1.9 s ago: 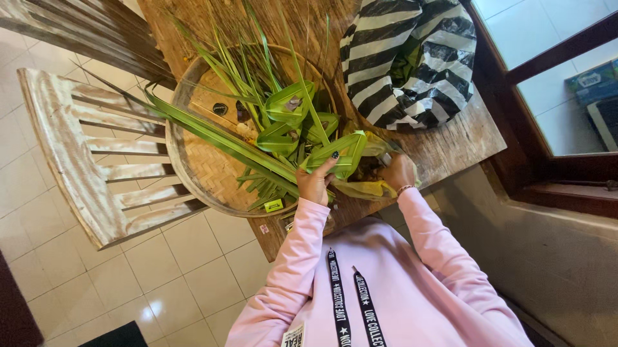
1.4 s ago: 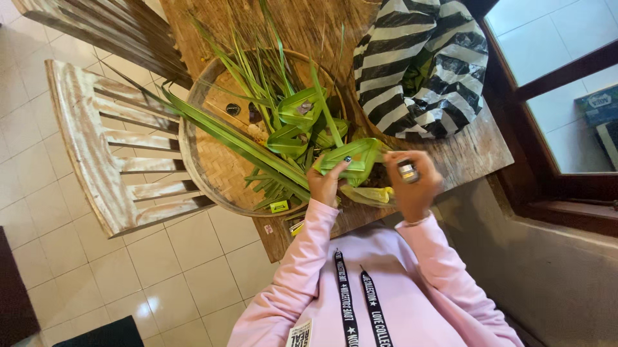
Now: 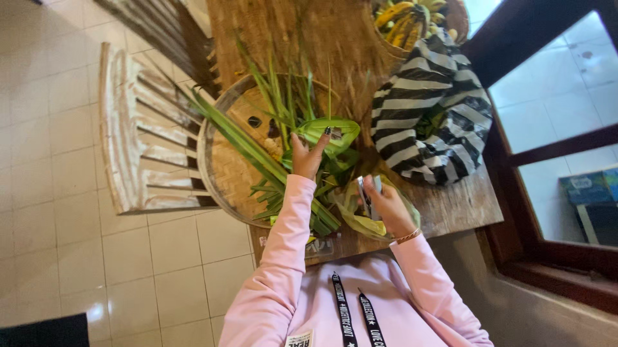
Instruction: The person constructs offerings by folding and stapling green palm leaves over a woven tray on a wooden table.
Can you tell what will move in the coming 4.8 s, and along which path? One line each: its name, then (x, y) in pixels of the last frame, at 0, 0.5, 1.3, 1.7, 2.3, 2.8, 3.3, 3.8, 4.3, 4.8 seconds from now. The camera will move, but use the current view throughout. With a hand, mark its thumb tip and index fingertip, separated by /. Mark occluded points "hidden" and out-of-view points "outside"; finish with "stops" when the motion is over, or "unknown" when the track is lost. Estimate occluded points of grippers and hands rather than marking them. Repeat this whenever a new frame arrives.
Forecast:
metal stapler: (369, 195) (329, 206) (335, 208) (325, 218) (353, 209) (362, 224) (355, 226) (366, 214) (343, 224) (344, 242)
folded palm leaf offering: (328, 134) (343, 133) stops
green palm leaf: hidden hidden hidden (264, 144) (270, 106) (256, 157) (253, 123) (244, 126) (273, 181) (188, 204)
left hand: (326, 135)/(294, 130) (307, 195)/(289, 188) (316, 204)/(298, 195) (311, 190)/(309, 183) (314, 193)/(313, 175) (312, 208)/(311, 187) (315, 215)/(314, 192) (308, 201)/(305, 192) (298, 208)/(292, 195) (295, 211)/(287, 201)
right hand: (366, 183)/(357, 190) (329, 212)/(330, 199) (320, 217)/(334, 203) (324, 217)/(326, 206) (323, 217)/(334, 206) (335, 237)/(344, 221) (342, 241)/(342, 221) (342, 221)/(354, 206) (338, 211)/(341, 185) (323, 214)/(340, 220)

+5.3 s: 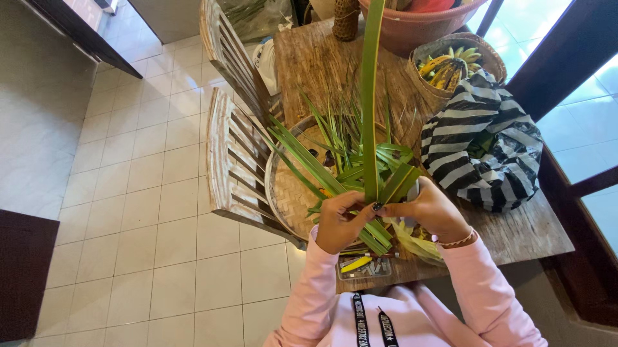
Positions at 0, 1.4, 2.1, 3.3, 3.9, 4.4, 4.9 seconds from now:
metal stapler: hidden (427, 179) (412, 201) (434, 199) (410, 208) (421, 204) (418, 199)
green palm leaf: (374, 164) (374, 177) (369, 180) (379, 193) (368, 184) (371, 184) (376, 187)
left hand: (374, 208)/(376, 198) (327, 203)/(370, 186) (373, 201)/(370, 186) (368, 223)/(376, 198) (372, 196)/(365, 179) (373, 200)/(363, 177) (382, 207)/(378, 191)
right hand: (380, 213)/(386, 204) (414, 160)/(417, 153) (384, 200)/(386, 193) (417, 192)/(412, 178) (411, 186)/(405, 181) (408, 187)/(402, 180) (386, 209)/(403, 199)

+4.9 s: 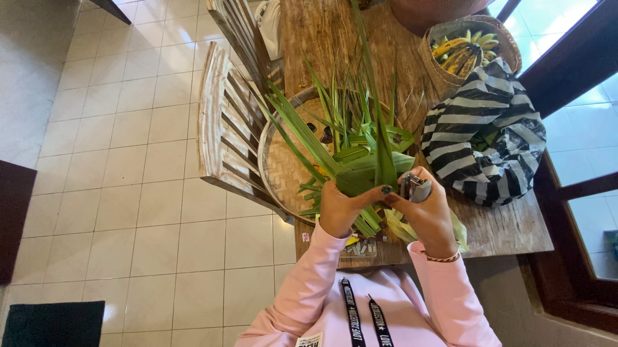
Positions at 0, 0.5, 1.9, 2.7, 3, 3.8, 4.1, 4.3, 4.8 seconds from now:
metal stapler: (416, 188) hidden (459, 178) (427, 215) (412, 195) (403, 187) (394, 189) (365, 204) (359, 195)
green palm leaf: (374, 172) (382, 167) (467, 106) (422, 146) (443, 124) (413, 127) (370, 130) stops
left hand: (379, 192)/(376, 175) (373, 185)/(369, 169) (419, 200)/(394, 155) (379, 191)/(370, 186) (386, 190)/(380, 186) (388, 184)/(382, 177) (361, 163)/(341, 155) (341, 181)/(325, 176) (334, 184)/(332, 179)
right hand: (382, 195)/(401, 186) (388, 201)/(384, 188) (431, 175)/(444, 173) (413, 220)/(424, 211) (410, 189)/(415, 180) (401, 188)/(397, 180) (385, 192)/(386, 198) (355, 212)/(365, 204) (349, 200)/(356, 188)

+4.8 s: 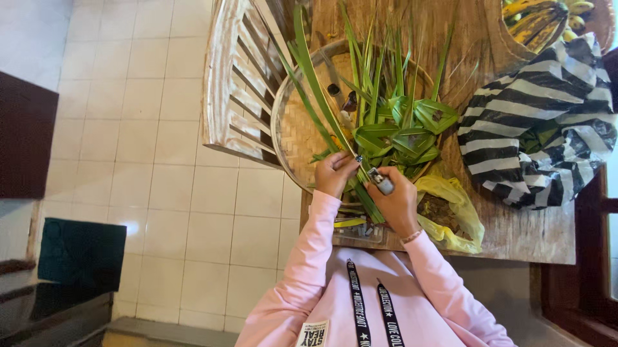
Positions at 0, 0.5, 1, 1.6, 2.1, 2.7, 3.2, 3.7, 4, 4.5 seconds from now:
metal stapler: (381, 181) (407, 184) (412, 184) (407, 194) (404, 193) (411, 165) (402, 173) (478, 143) (435, 163) (434, 168)
green palm leaf: (323, 101) (361, 124) (344, 70) (360, 145) (310, 124) (364, 121) (378, 136) (393, 149) (368, 145) (386, 135)
left hand: (355, 161)/(353, 153) (371, 165)/(369, 147) (374, 165)/(372, 149) (376, 158)/(367, 141) (369, 165)/(374, 156) (364, 167)/(359, 163) (367, 162)/(361, 132) (334, 173)/(386, 148) (378, 152)/(374, 144) (388, 169)/(387, 159)
right hand: (369, 185)/(379, 174) (377, 192)/(390, 179) (381, 191)/(395, 177) (401, 187)/(416, 160) (400, 178)/(404, 173) (394, 175)/(407, 148) (396, 180)/(394, 153) (462, 122)/(471, 104) (420, 139)/(427, 135) (400, 168)/(404, 160)

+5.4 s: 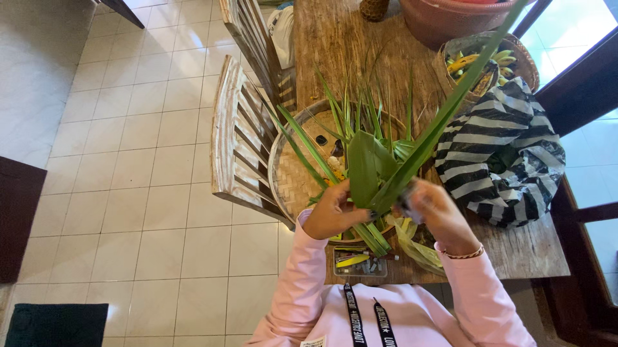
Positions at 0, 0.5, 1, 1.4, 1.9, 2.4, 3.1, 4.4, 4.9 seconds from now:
metal stapler: (408, 204) (430, 198) (441, 205) (440, 214) (426, 227) (435, 236) hidden (423, 206) (410, 205)
green palm leaf: (377, 175) (379, 182) (398, 178) (412, 181) (428, 189) (436, 195) (408, 196) (421, 182) (379, 154)
left hand: (367, 216)/(373, 188) (395, 199)/(382, 167) (395, 196)/(389, 173) (403, 201)/(399, 185) (413, 207)/(411, 190) (409, 199)/(413, 183) (383, 207)/(377, 192) (403, 197)/(397, 187) (366, 165)/(344, 153)
right hand: (409, 200)/(388, 191) (413, 182)/(424, 176) (424, 194)/(422, 186) (410, 210)/(423, 207) (417, 222)/(412, 219) (446, 219)/(420, 220) (408, 240)/(417, 229) (420, 208)/(416, 195) (397, 205)/(396, 207)

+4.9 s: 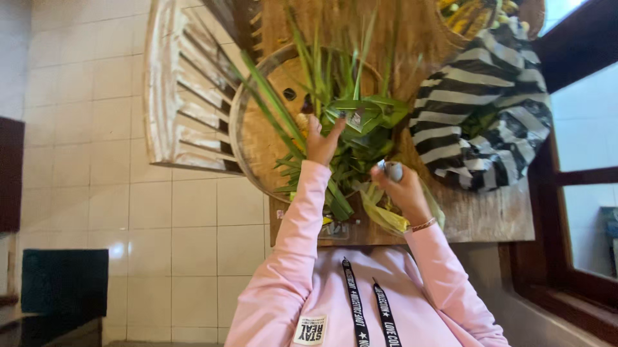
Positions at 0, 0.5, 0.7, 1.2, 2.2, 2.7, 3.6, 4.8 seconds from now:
metal stapler: (390, 171) (342, 177) (335, 181) (357, 192) (361, 200) (388, 213) (368, 191) (407, 196)
green palm leaf: (353, 116) (333, 130) (333, 130) (333, 130) (333, 130) (333, 130) hidden hidden
light green palm leaf: hidden (290, 121) (291, 128) (312, 135) (301, 147) (291, 159) (329, 152) (338, 166)
left hand: (344, 123)/(320, 108) (323, 171)/(311, 162) (324, 171)/(317, 164) (319, 173)/(326, 152) (320, 172)/(319, 163) (318, 183)/(307, 166) (323, 195)/(319, 193) (350, 223)/(345, 189)
right hand: (375, 171)/(375, 172) (335, 185)/(342, 172) (329, 187)/(334, 176) (338, 197)/(345, 180) (350, 194)/(350, 179) (347, 189)/(366, 191) (351, 205)/(362, 178) (391, 172)/(399, 162)

